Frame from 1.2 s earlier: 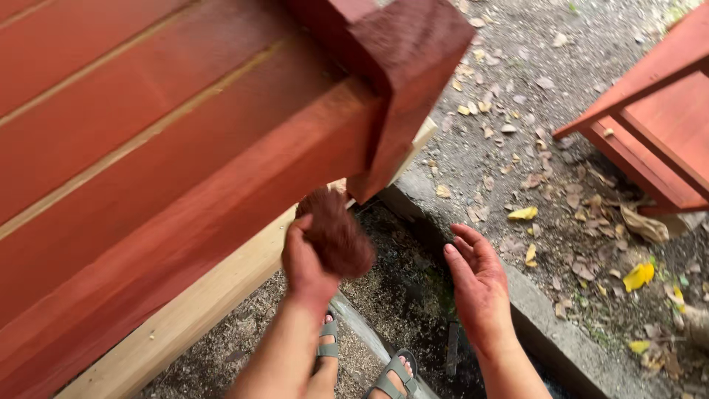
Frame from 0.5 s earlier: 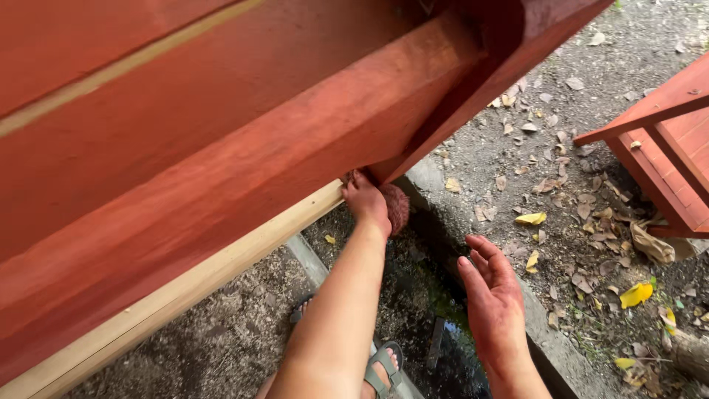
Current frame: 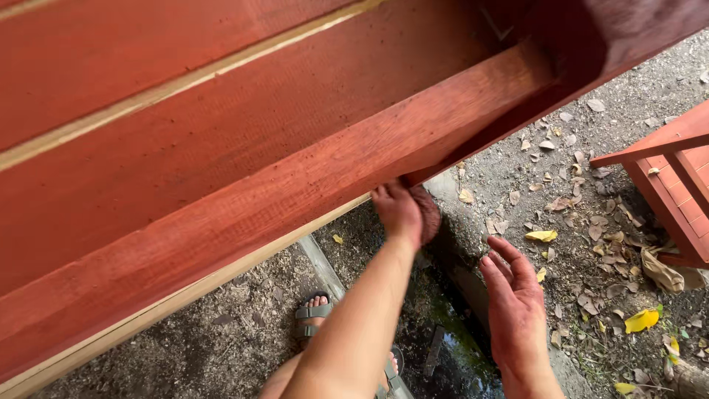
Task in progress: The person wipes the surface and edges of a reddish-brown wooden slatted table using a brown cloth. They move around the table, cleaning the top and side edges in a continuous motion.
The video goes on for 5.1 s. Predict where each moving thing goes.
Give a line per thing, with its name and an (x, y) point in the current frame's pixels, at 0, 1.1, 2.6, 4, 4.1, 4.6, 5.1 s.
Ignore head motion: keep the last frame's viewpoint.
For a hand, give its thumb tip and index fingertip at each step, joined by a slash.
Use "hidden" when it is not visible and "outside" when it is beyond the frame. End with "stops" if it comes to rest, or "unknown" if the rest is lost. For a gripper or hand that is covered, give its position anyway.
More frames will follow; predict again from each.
brown cloth: (424, 213) (434, 214) (421, 198) (451, 156) (445, 91) outside outside
left hand: (390, 176)/(391, 175) (406, 161)/(418, 148) (386, 158)/(414, 159) (431, 21)/(534, 64) outside unknown
right hand: (486, 263)/(492, 239) (523, 269)/(530, 238) (506, 264)/(513, 231) (646, 259)/(628, 212) outside/(685, 181) outside outside

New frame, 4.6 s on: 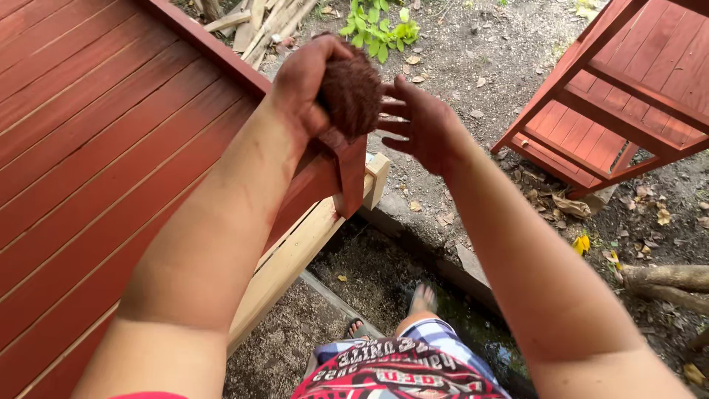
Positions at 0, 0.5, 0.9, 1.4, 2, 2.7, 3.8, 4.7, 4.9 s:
brown cloth: (350, 91) (384, 3) outside outside (264, 32) (350, 141) (342, 196) (330, 186) (324, 180)
left hand: (347, 47)/(351, 52) outside outside outside (267, 77)/(262, 90) (371, 169)/(370, 190) (363, 223)/(354, 237) (353, 220)/(341, 229) (354, 205)/(339, 214)
right hand: (402, 74)/(376, 92) outside outside outside outside (318, 106)/(320, 124) (332, 176)/(329, 183) (314, 167)/(316, 170) (304, 161)/(307, 165)

